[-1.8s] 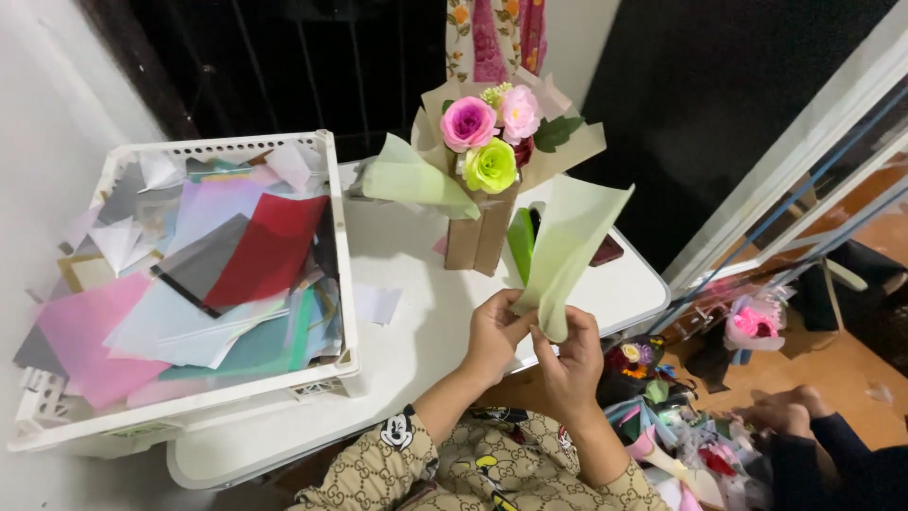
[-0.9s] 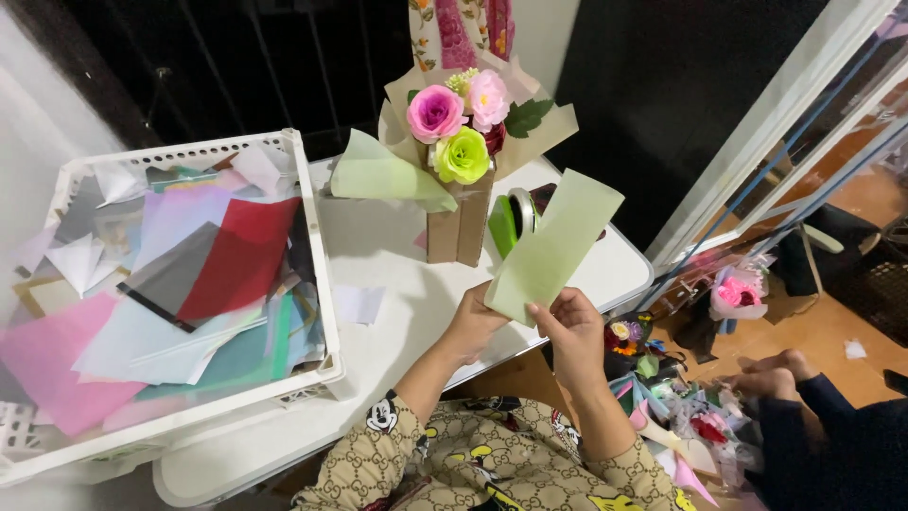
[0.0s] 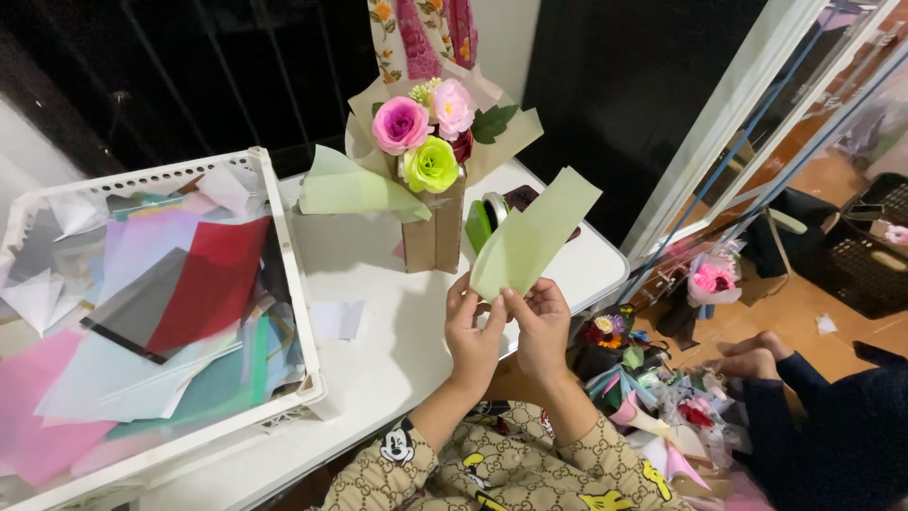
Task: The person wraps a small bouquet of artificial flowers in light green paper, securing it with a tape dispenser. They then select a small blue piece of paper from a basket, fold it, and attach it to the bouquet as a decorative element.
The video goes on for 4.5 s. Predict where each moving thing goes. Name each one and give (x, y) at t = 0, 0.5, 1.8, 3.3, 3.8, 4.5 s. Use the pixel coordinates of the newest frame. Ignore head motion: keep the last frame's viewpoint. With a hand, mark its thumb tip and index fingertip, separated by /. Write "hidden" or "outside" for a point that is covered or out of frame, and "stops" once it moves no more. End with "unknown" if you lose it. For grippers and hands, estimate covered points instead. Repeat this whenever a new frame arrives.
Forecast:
light green paper sheet: (535, 236) (531, 230) (540, 172) (517, 159) (513, 155) (522, 153)
left hand: (498, 300)/(481, 274) (493, 305)/(501, 278) (442, 237)/(385, 228) (446, 230)/(404, 215) (451, 232)/(409, 220) (464, 242)/(408, 220)
right hand: (504, 289)/(517, 282) (492, 287)/(502, 277) (508, 232)/(510, 228) (485, 217)/(481, 211) stops

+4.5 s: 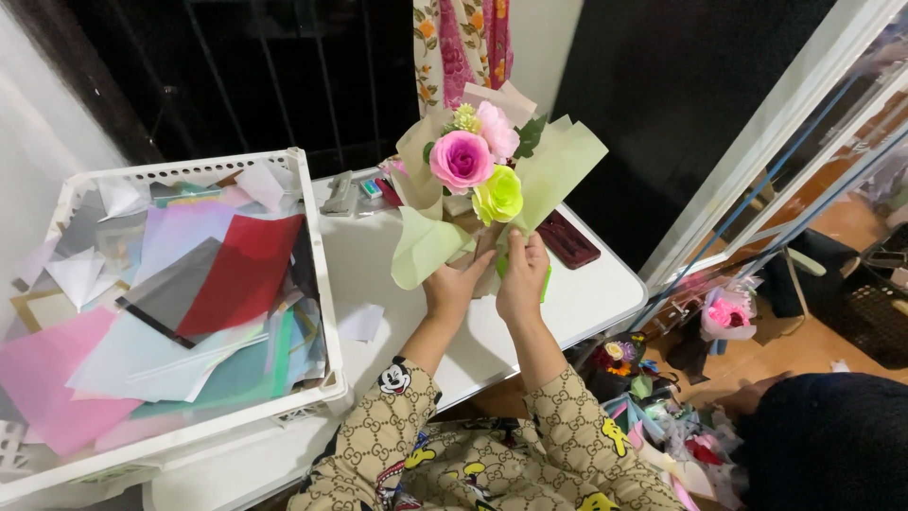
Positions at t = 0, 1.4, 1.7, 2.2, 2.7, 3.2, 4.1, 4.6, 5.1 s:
artificial flower bouquet with cardboard base: (480, 196) (481, 197) (473, 196) (470, 194) (465, 194) (460, 192) stops
light green paper sheet: (556, 172) (553, 170) (546, 166) (547, 168) (542, 172) (543, 172) (541, 174) (535, 168) (542, 181)
right hand: (515, 234)/(509, 228) (502, 238)/(500, 234) (496, 237)/(494, 228) (497, 235)/(488, 233) (489, 236)/(488, 235) (494, 232)/(494, 234) (483, 231)/(491, 234) (480, 231)/(496, 231) (483, 235)/(498, 239)

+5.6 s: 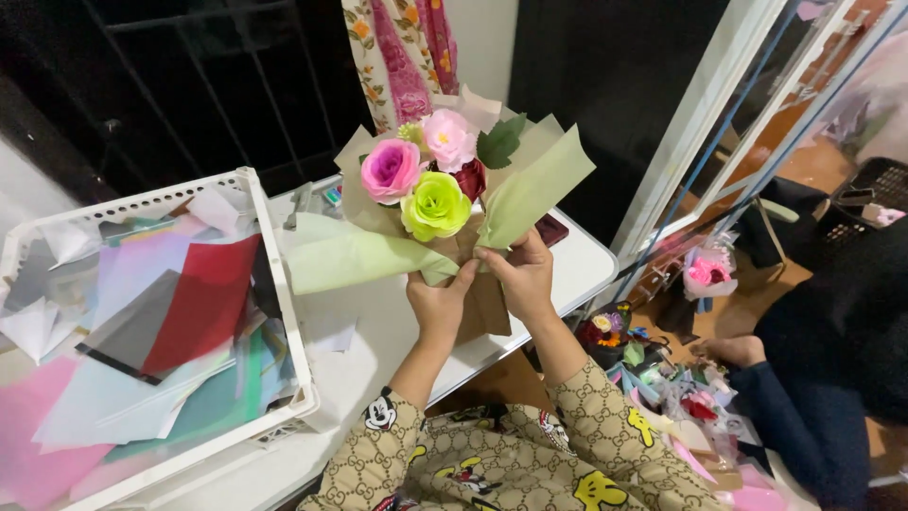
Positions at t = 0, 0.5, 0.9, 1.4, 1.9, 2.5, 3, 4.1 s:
artificial flower bouquet with cardboard base: (443, 212) (564, 182) (510, 221) (467, 266) (480, 279) (607, 274) (580, 271) (456, 274)
light green paper sheet: (535, 187) (682, 141) (578, 165) (492, 222) (505, 243) (690, 227) (663, 214) (443, 234)
green tape dispenser: (505, 264) (505, 264) (501, 281) hidden hidden (490, 235) (499, 213) (509, 210)
left hand: (477, 262)/(428, 245) (510, 295)/(458, 258) (515, 322)/(491, 286) (549, 297)/(546, 297) (514, 187)/(511, 208) (500, 236)/(460, 226) (505, 270)/(484, 226) (495, 225)/(493, 254)
right hand: (478, 249)/(496, 244) (594, 215)/(623, 202) (548, 232)/(566, 221) (505, 271)/(518, 256) (513, 275)/(514, 265) (658, 284)/(667, 272) (619, 284)/(634, 262) (493, 284)/(491, 251)

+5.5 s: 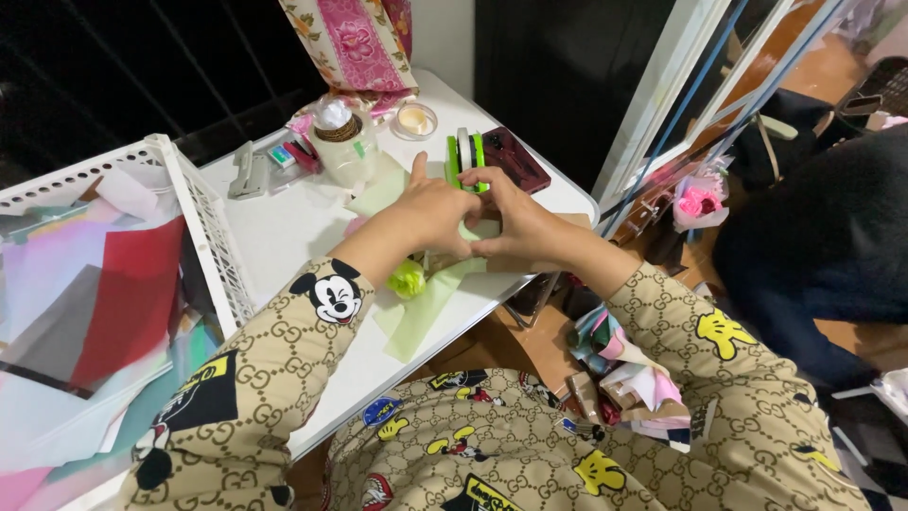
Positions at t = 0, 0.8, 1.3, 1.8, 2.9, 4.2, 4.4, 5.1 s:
artificial flower bouquet with cardboard base: (436, 255) (443, 242) stops
light green paper sheet: (386, 192) (475, 225) stops
left hand: (473, 252)/(471, 229) (459, 238)/(463, 220) (465, 232)/(468, 215) (459, 225)/(466, 211) stops
right hand: (472, 251)/(468, 185) (472, 182)/(486, 189) (472, 169)/(479, 169) (486, 184)/(482, 187) (473, 284)/(477, 291) (473, 272)/(479, 270) (473, 269)/(482, 268) (481, 255)/(506, 242)

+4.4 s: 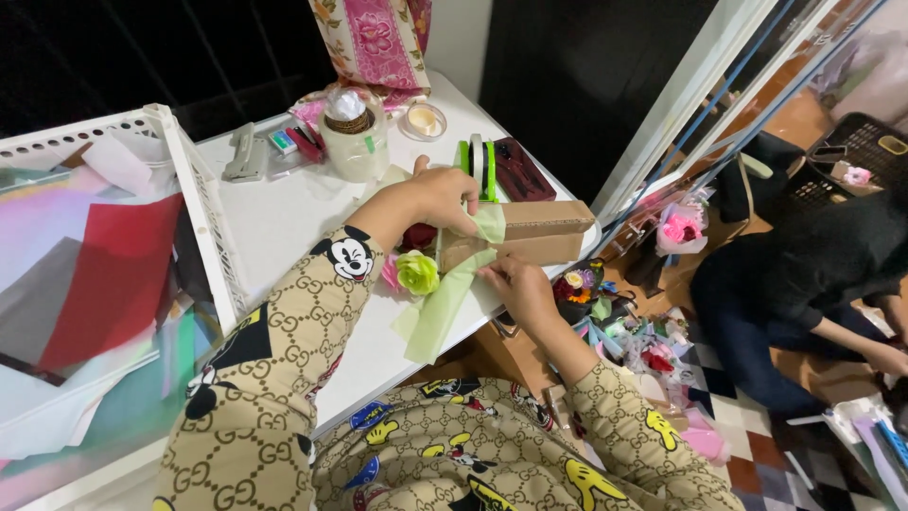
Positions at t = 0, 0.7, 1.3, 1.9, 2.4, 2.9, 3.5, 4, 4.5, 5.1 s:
artificial flower bouquet with cardboard base: (453, 243) (451, 243) (453, 243) (454, 242) (457, 243) (457, 239) (456, 241) (457, 240) (455, 232) (456, 318)
light green paper sheet: (488, 223) (488, 223) (490, 221) (487, 222) (491, 226) (489, 218) (488, 220) (461, 219) (459, 167) (466, 286)
left hand: (472, 230)/(473, 214) (472, 231)/(473, 215) (476, 229)/(474, 211) (472, 226)/(472, 210) (474, 227)/(472, 205) (477, 229)/(476, 202) (480, 234)/(474, 203) (501, 216)/(491, 178) (332, 164)/(337, 164) (482, 209)/(488, 194)
right hand: (479, 273)/(487, 272) (490, 259)/(517, 249) (481, 246)/(505, 170) (475, 240)/(477, 213) (482, 244)/(480, 215) (477, 235)/(479, 214) (480, 240)/(477, 206) (482, 239)/(481, 211) (493, 227)/(489, 192) (502, 297)/(496, 260)

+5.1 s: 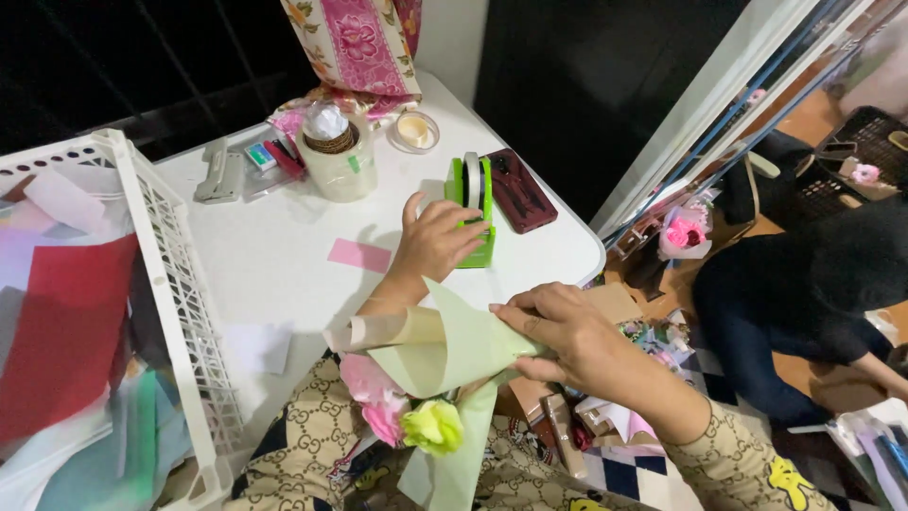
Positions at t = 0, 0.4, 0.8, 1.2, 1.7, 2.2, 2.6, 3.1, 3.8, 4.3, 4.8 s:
artificial flower bouquet with cardboard base: (454, 383) (459, 384) (461, 379) (469, 374) (471, 353) (593, 229) (586, 216) (525, 204) (450, 184) (409, 174) (423, 181)
light green paper sheet: (465, 345) (471, 343) (480, 336) (492, 325) (501, 302) (632, 115) (611, 115) (586, 116) (536, 127) (513, 123) (531, 141)
left hand: (482, 238)/(489, 222) (487, 236)/(485, 232) (483, 237)/(483, 239) (479, 233)/(482, 240) (475, 231)/(477, 237) (460, 303)/(453, 299) (436, 317)/(435, 299) (412, 306)/(406, 282) (372, 269)/(371, 264) (359, 261)/(351, 263) (377, 254)/(385, 240)
right hand: (506, 361)/(500, 312) (512, 362)/(505, 311) (516, 361)/(509, 310) (520, 358)/(513, 308) (529, 345)/(519, 298) (575, 278)/(558, 271) (573, 241)/(545, 253) (537, 224)/(514, 234) (477, 209)/(468, 225) (439, 212)/(432, 210) (452, 221)/(438, 221)

